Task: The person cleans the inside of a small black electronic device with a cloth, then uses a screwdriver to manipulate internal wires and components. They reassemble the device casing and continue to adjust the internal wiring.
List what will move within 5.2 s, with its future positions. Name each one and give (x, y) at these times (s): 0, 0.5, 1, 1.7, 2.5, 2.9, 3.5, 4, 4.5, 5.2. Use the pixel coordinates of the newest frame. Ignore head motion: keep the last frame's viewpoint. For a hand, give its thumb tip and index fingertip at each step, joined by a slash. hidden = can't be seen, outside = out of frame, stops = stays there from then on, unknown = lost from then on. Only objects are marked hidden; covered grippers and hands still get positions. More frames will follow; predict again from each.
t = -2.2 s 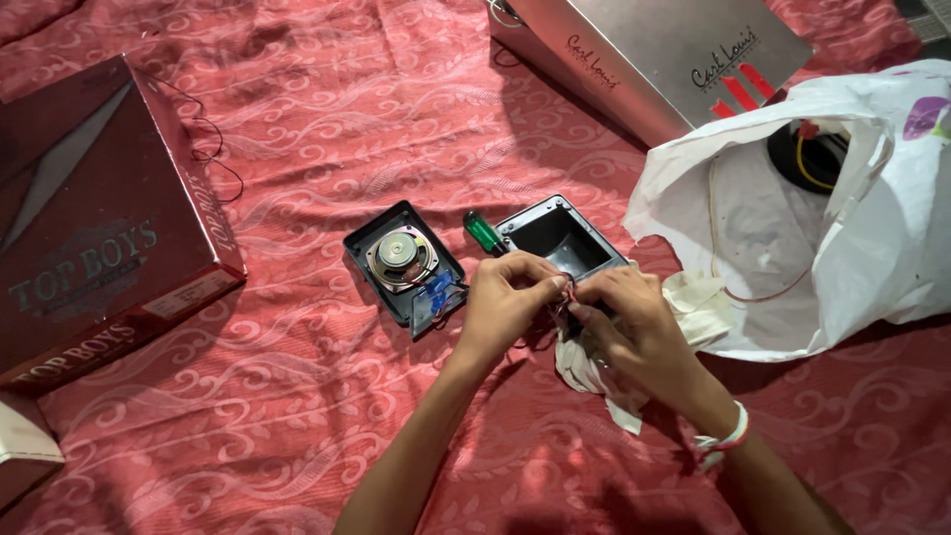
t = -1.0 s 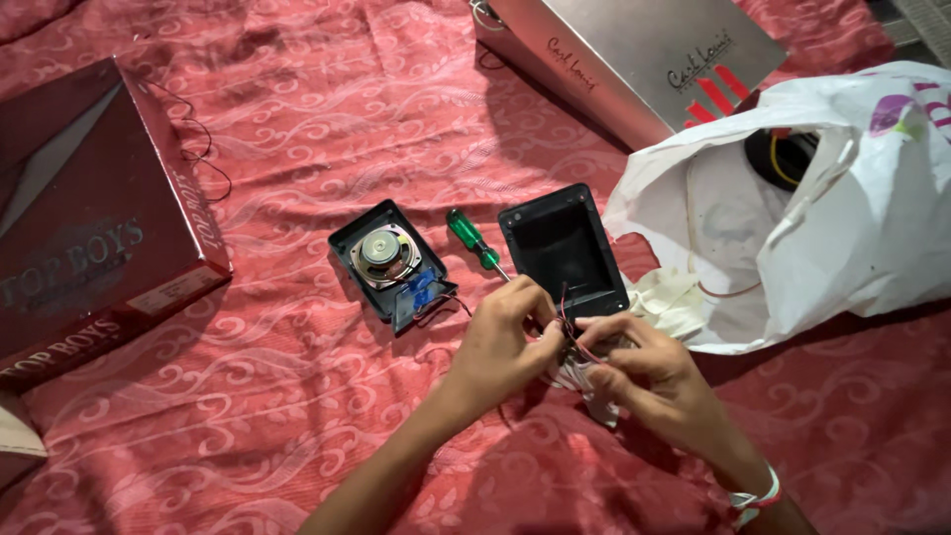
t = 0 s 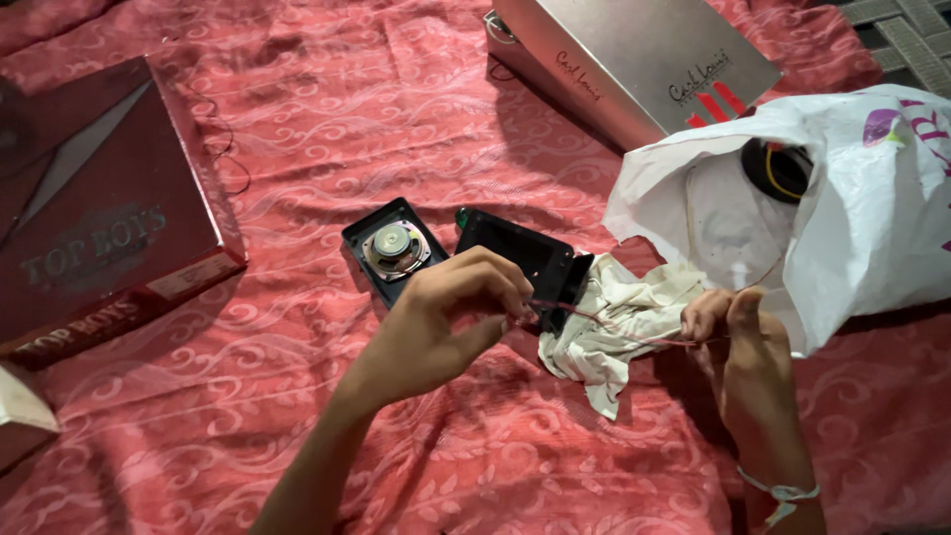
thin red and black wire: (602, 322) (572, 302) (511, 284) (483, 251) (461, 273) (461, 279) (466, 285) (463, 279) stops
left hand: (504, 326)/(511, 315) (561, 319)/(559, 298) (477, 247)/(470, 220) (442, 277)/(450, 283) (441, 276)/(442, 277) (453, 295)/(462, 276) (448, 288)/(450, 279) (454, 281)/(464, 276) (451, 272)/(456, 270) (451, 272)/(454, 276)
right hand: (758, 292)/(707, 335) (597, 372)/(623, 341) (515, 283)/(502, 288) (586, 253)/(613, 221) (490, 288)/(479, 271) (471, 298)/(467, 278) (493, 284)/(488, 271) (469, 283)/(460, 265) (458, 285)/(465, 260) (472, 285)/(469, 271)

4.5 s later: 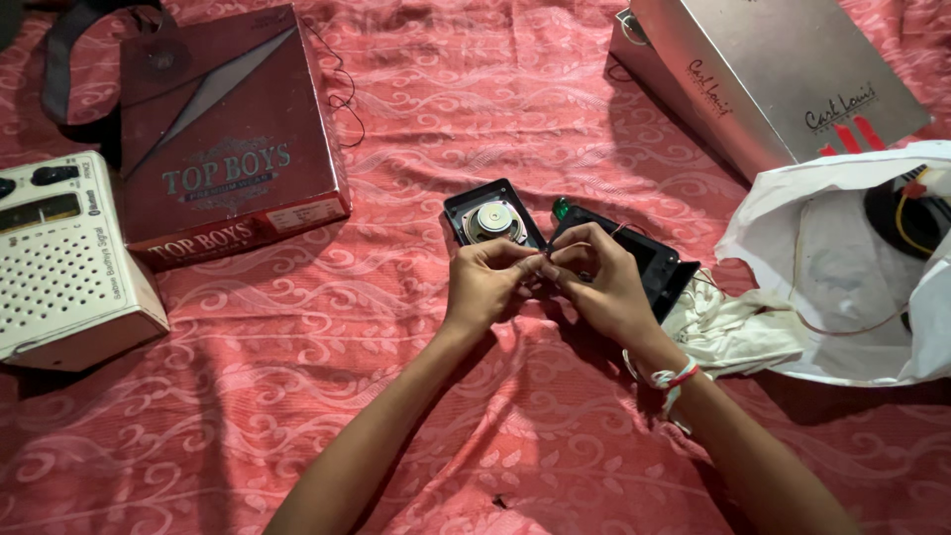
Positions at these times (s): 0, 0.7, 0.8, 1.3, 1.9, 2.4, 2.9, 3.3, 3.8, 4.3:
thin red and black wire: (545, 260) (547, 263) (547, 265) (550, 263) (571, 258) (591, 259) (610, 252) (609, 253) (634, 245) (642, 245)
left hand: (537, 257)/(541, 256) (539, 257)/(540, 261) (539, 257)/(540, 257) (528, 271)/(532, 256) (501, 248)/(493, 235) (545, 266)/(548, 260) (530, 268)/(530, 271) (519, 268)/(522, 266) (524, 284)/(528, 271) (538, 275)/(535, 273)
right hand: (544, 270)/(555, 247) (563, 271)/(563, 257) (561, 276)/(561, 260) (565, 260)/(564, 281) (607, 246)/(615, 271) (623, 240)/(627, 268) (662, 241)/(666, 266) (660, 240)/(670, 266) (702, 219)/(708, 241) (706, 219)/(715, 245)

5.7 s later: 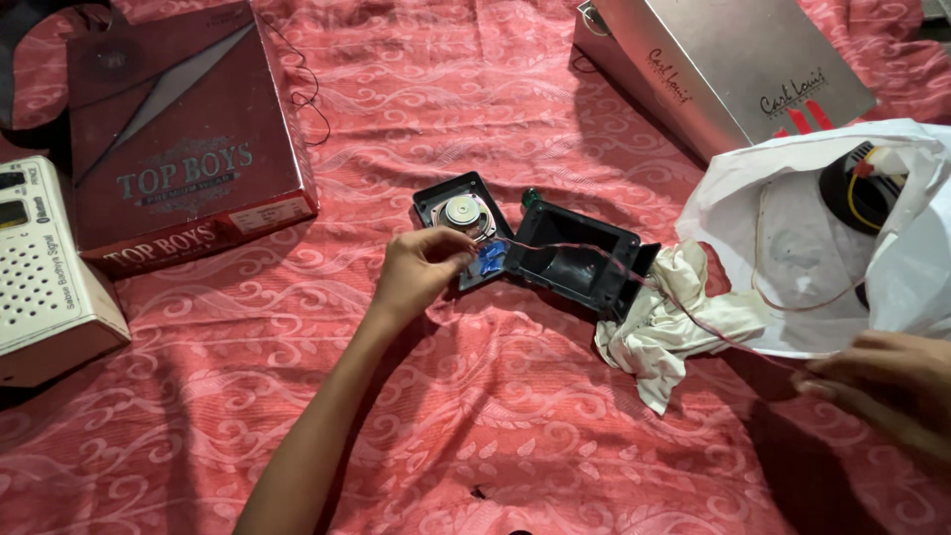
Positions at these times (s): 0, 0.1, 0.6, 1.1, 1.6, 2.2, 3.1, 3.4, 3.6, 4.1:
black plastic back casing: (576, 259) (576, 259) (577, 264) (574, 276) (549, 268) (507, 271) (519, 287) stops
thin red and black wire: (632, 275) (629, 256) (614, 251) (609, 310) (575, 357) (558, 295) (565, 375) (567, 377) stops
left hand: (469, 258)/(475, 247) (477, 275)/(485, 267) (567, 252)/(579, 198) (553, 252)/(564, 237) (504, 263)/(512, 241) (484, 313)/(484, 258) (510, 330)/(516, 273) stops
right hand: (811, 387)/(812, 378) (774, 361)/(776, 348) (639, 288)/(624, 264) (660, 358)/(625, 301) (578, 334)/(585, 308) (568, 300)/(562, 294) (529, 279)/(531, 271) (530, 284)/(527, 270) (533, 289)/(528, 273) (543, 302)/(527, 268)

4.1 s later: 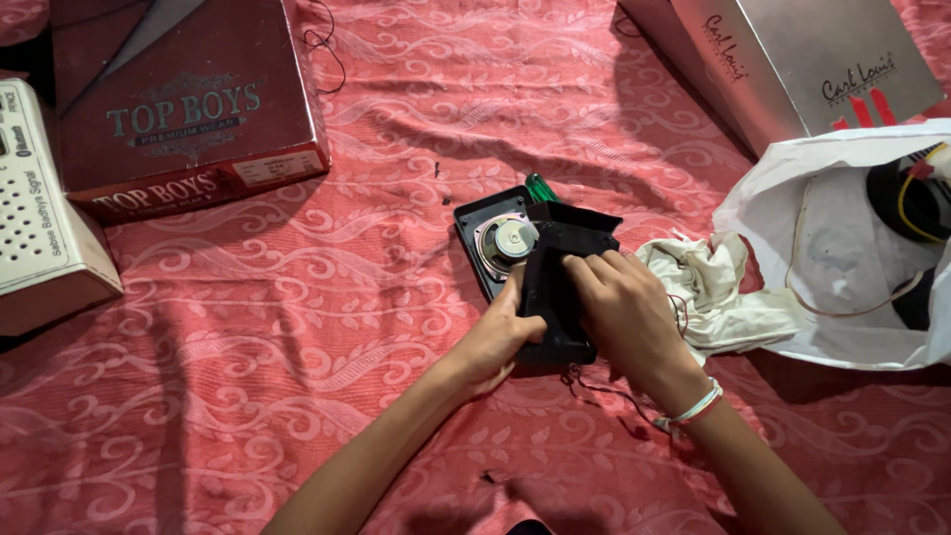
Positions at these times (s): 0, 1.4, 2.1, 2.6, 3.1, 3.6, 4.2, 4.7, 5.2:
black plastic back casing: (562, 285) (558, 287) (560, 286) (562, 286) (567, 289) (572, 284) (598, 284) (654, 299) (665, 308)
thin red and black wire: (609, 391) (603, 389) (601, 392) (603, 392) (598, 395) (594, 394) (585, 400) (605, 374) (591, 374)
left hand: (544, 332)/(551, 262) (545, 331)/(548, 256) (546, 332)/(548, 255) (549, 332)/(549, 251) (551, 331)/(553, 257) (561, 338)/(559, 247) (581, 343)/(587, 258) (601, 278)/(631, 260) (642, 277)/(658, 266)
right hand: (582, 301)/(569, 263) (570, 284)/(574, 265) (570, 287)/(566, 270) (574, 295)/(570, 266) (574, 293)/(567, 265) (591, 307)/(581, 266) (602, 313)/(618, 295) (675, 308)/(654, 264) (669, 303)/(672, 266)

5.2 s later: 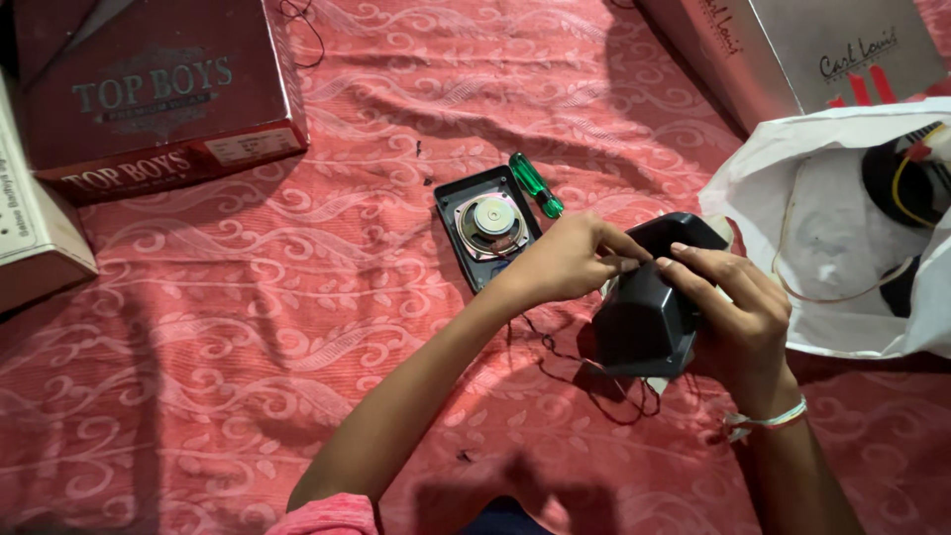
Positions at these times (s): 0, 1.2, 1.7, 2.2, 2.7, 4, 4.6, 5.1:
black plastic back casing: (654, 300) (667, 287) (632, 275) (635, 285) (629, 293) (667, 241) (645, 273) (662, 269)
black front panel with speaker: (487, 229) (487, 229) (487, 229) (487, 229) (487, 229) (521, 221) (526, 245) (529, 248)
thin red and black wire: (580, 364) hidden hidden (687, 107) (531, 114) (610, 141) stops
right hand: (658, 295)/(662, 257) (724, 309)/(727, 261) (673, 303)/(678, 233) (669, 331)/(671, 241) (669, 344)/(663, 254) (686, 291)/(704, 235) (679, 316)/(688, 224) (673, 337)/(692, 240)

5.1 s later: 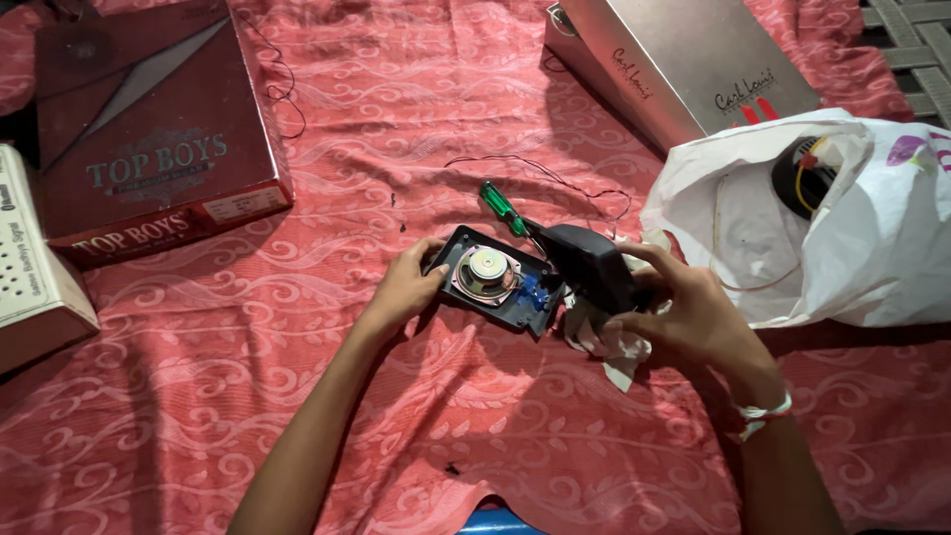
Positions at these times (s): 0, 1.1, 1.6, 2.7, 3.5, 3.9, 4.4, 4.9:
black plastic back casing: (591, 270) (500, 274) (495, 271) (485, 266) (487, 267) (489, 267) (479, 257) (472, 266)
black front panel with speaker: (495, 281) (475, 278) (471, 288) (458, 284) (459, 284) (465, 282) (464, 271) (457, 277)
crumpled white cloth: (617, 330) (617, 330) (617, 330) (617, 330) (617, 330) (617, 330) (617, 330) (607, 304)
left hand: (444, 265)/(447, 248) (469, 278)/(456, 249) (461, 297)/(462, 241) (456, 288)/(462, 241) (448, 286)/(464, 243) (472, 265)/(466, 243) (470, 243)/(462, 227) (467, 252)/(467, 225)
right hand: (609, 329)/(611, 244) (497, 322)/(512, 271) (495, 315)/(508, 279) (482, 307)/(495, 273) (484, 310)/(498, 277) (489, 319)/(494, 279) (527, 305)/(526, 265) (603, 351)/(613, 281)

